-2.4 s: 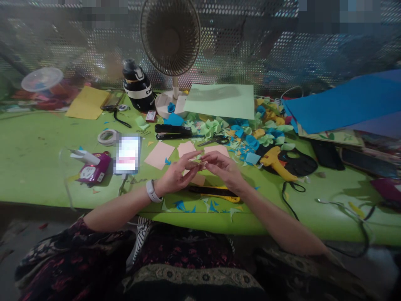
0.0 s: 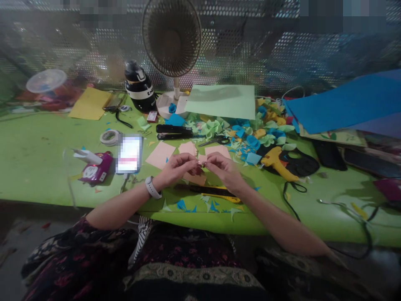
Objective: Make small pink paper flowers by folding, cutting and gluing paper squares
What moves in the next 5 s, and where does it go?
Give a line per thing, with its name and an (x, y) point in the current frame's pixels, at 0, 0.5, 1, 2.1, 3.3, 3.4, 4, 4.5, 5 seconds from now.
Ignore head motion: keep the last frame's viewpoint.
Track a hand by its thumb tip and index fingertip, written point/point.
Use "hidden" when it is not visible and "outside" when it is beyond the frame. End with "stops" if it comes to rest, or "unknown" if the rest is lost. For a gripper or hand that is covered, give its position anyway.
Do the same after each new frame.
small pink paper piece: (202, 160) (202, 162) (202, 162) (193, 153) (193, 152) (192, 152) (190, 146) (185, 142) (188, 147)
black-handled scissors: (214, 140) (214, 140) (214, 140) (214, 140) (216, 139) (217, 138) (215, 147) (200, 164) (199, 162)
left hand: (201, 163)/(198, 168) (202, 163)/(197, 168) (203, 161)/(198, 164) (194, 151)/(194, 155) (195, 152)/(194, 156) (194, 151)/(194, 155) (188, 144)/(188, 148) (185, 141)/(185, 147) (189, 146)/(188, 152)
right hand: (204, 163)/(205, 168) (202, 166)/(204, 170) (201, 166)/(204, 169) (229, 140)/(222, 139) (229, 138)/(224, 136) (231, 138)/(227, 135) (216, 151)/(219, 147) (193, 172)/(206, 167) (195, 167)/(204, 166)

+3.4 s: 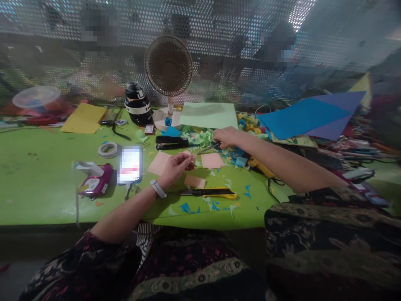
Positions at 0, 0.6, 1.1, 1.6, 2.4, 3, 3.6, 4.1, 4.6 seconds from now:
small pink paper piece: (192, 158) (190, 153) (187, 149) (190, 153) stops
black-handled scissors: (211, 145) (216, 151) (204, 166) stops
left hand: (195, 157)/(194, 161) (189, 151)/(188, 155) (187, 149)/(186, 154) (191, 153)/(189, 158) (192, 153)/(189, 159) (190, 152)/(189, 157) (193, 153)/(189, 160) (192, 152)/(189, 159) (190, 151)/(188, 157)
right hand: (222, 146)/(218, 144) (213, 156)/(214, 153) (196, 175)/(205, 171) (198, 171)/(203, 170) (197, 171)/(204, 170) stops

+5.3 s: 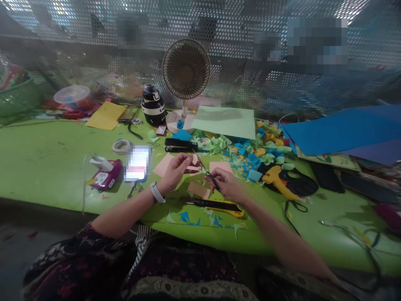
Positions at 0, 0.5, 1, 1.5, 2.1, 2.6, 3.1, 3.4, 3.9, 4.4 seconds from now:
small pink paper piece: (194, 159) (195, 157) (200, 178) (207, 182) stops
small pink paper piece: (199, 190) (199, 190) (199, 190) (203, 193) (206, 192) (206, 184) (206, 178) (203, 180) (205, 175) (205, 175)
black-handled scissors: (209, 174) (214, 168) (224, 160) (240, 160) (236, 166) (234, 168) (237, 170) stops
left hand: (194, 156)/(192, 162) (194, 156)/(190, 159) (201, 174)/(198, 175) (198, 190)/(193, 185) (203, 180)/(199, 178) (202, 173)/(203, 162) (202, 167)/(202, 169) (205, 173)/(196, 179) (206, 177)/(199, 180) (204, 175)/(206, 177)
right hand: (202, 178)/(211, 181) (206, 172)/(214, 174) (216, 162)/(226, 166) (240, 165)/(245, 167) (237, 169)/(240, 169) (233, 167)/(233, 162) (211, 182)/(200, 179) (207, 183)/(200, 182) (206, 179)/(204, 180) (207, 175)/(210, 178)

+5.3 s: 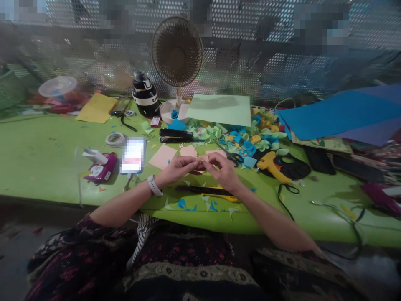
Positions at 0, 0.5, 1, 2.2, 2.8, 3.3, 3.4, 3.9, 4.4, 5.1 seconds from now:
small pink paper piece: (202, 161) (203, 165) (200, 167) (201, 162) (197, 157) (194, 152) (193, 152) (190, 147) stops
black-handled scissors: (231, 156) (231, 156) (231, 156) (231, 156) (229, 154) (238, 148) (238, 148) (215, 159) (208, 163) (208, 162)
left hand: (200, 164)/(205, 166) (203, 166)/(201, 172) (206, 171)/(203, 179) (204, 167)/(197, 171) (201, 159)/(196, 165) (197, 155)/(195, 160) (196, 153)/(195, 158) (192, 148)/(192, 155) (194, 150)/(193, 156) (195, 150)/(194, 155)
right hand: (202, 162)/(204, 165) (204, 159)/(208, 165) (202, 162)/(206, 168) (203, 160)/(208, 172) (234, 161)/(237, 158) (242, 158)/(244, 157) (240, 157)/(243, 153) (210, 165)/(217, 166) (204, 172)/(211, 169) (202, 170)/(212, 168)

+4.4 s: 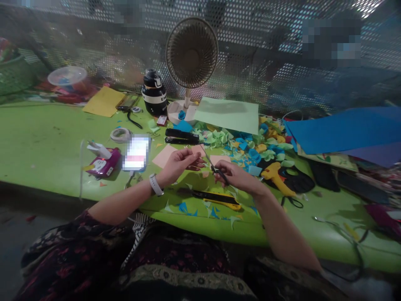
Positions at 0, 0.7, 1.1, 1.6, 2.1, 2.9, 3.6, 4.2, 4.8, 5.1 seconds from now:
small pink paper piece: (197, 152) (197, 151) (197, 151) (198, 153) (199, 153) (198, 154) (196, 157) (191, 162) (196, 159) (206, 166)
black-handled scissors: (214, 169) (214, 167) (214, 167) (215, 169) (215, 168) (216, 167) (232, 151) (234, 153) (235, 157) (235, 157)
left hand: (201, 154)/(198, 159) (202, 154)/(199, 159) (200, 152)/(198, 158) (201, 155)/(197, 160) (200, 152)/(197, 156) (197, 151)/(196, 155) (195, 150)/(199, 152) (196, 156)/(200, 150) (199, 155)/(201, 140) (207, 167)/(212, 150)
right hand: (209, 177)/(215, 174) (208, 175)/(217, 174) (208, 174)/(217, 174) (208, 176)/(217, 174) (208, 173)/(217, 174) (208, 172)/(217, 175) (230, 155)/(236, 158) (233, 157)/(237, 158) (220, 157)/(219, 160) (204, 169)/(205, 173)

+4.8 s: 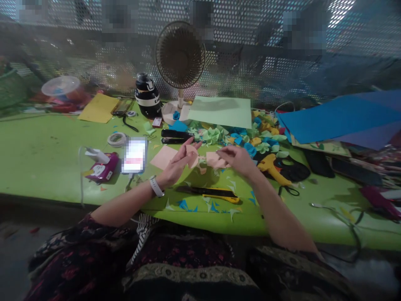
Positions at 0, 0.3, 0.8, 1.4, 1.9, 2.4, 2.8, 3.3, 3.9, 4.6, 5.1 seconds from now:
small pink paper piece: (203, 171) (203, 171) (203, 171) (203, 171) (203, 171) (205, 170) (203, 167) (202, 170) (203, 161) stops
small pink paper piece: (192, 156) (201, 162) (203, 163) (186, 140) (190, 149) (192, 154) stops
left hand: (195, 153)/(195, 137) (203, 163)/(207, 146) (201, 160)/(207, 152) (186, 140)/(183, 141) (191, 147)/(188, 149) (198, 158)/(194, 161) (202, 168)/(200, 170) (204, 171)/(202, 175) (202, 162)/(201, 162) (203, 167)/(205, 162) (203, 164)/(204, 164)
right hand: (215, 153)/(216, 156) (200, 165)/(202, 169) (197, 170)/(201, 171) (203, 169)/(202, 166) (207, 168)/(205, 165) (207, 169)/(207, 169) (205, 170)/(202, 162) (203, 174)/(197, 159) (206, 159)/(205, 155) (204, 161)/(202, 161) (202, 164)/(198, 163)

